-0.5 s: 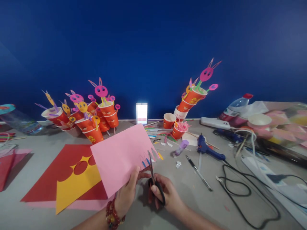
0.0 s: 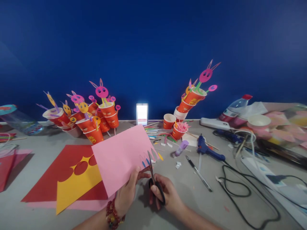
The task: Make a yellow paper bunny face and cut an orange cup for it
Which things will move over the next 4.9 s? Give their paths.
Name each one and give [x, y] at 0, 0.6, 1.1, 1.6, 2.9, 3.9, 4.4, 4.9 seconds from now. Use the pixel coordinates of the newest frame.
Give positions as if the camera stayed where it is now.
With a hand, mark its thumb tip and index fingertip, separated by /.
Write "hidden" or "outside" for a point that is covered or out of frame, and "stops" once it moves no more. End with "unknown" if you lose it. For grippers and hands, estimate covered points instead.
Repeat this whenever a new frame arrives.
pink paper sheet: hidden [124, 159] [124, 158] [124, 158] [126, 154] [126, 155] [128, 155] [128, 154]
right hand: [151, 185]/[153, 188] [151, 186]/[153, 188] [151, 185]/[155, 188] [152, 185]/[155, 188] [153, 186]/[156, 188] [152, 187]/[159, 188] stops

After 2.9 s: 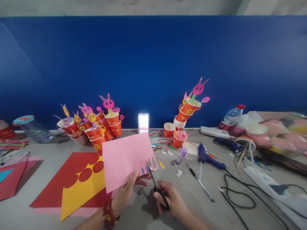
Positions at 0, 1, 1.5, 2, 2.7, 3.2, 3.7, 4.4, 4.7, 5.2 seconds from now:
black-handled scissors: [155, 185] [155, 184] [155, 183] [155, 184] [156, 201] [158, 204] stops
left hand: [137, 170]/[146, 174] [136, 171]/[145, 180] [139, 173]/[145, 183] [137, 172]/[144, 185] [136, 176]/[144, 185] [140, 181]/[149, 187] [141, 181]/[149, 188] [140, 179]/[150, 190] stops
right hand: [153, 192]/[158, 196] [153, 193]/[160, 196] [153, 192]/[160, 195] [152, 193]/[161, 195] [158, 217]/[162, 216] [158, 220]/[163, 220] [157, 221]/[164, 220] stops

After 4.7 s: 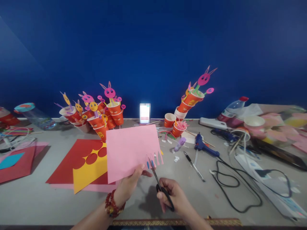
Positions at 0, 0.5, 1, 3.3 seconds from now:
pink paper sheet: [133, 151] [133, 152] [132, 154] [128, 159]
left hand: [141, 164]/[150, 174] [142, 164]/[150, 173] [142, 166]/[150, 173] [143, 170]/[150, 171]

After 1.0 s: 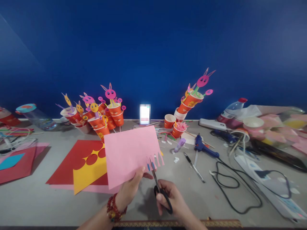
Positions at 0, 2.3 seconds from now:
pink paper sheet: [132, 155] [128, 160]

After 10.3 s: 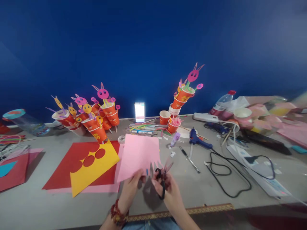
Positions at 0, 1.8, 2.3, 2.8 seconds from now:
black-handled scissors: [164, 178] [153, 186] stops
right hand: [151, 184]/[156, 177] [150, 196]/[154, 198] stops

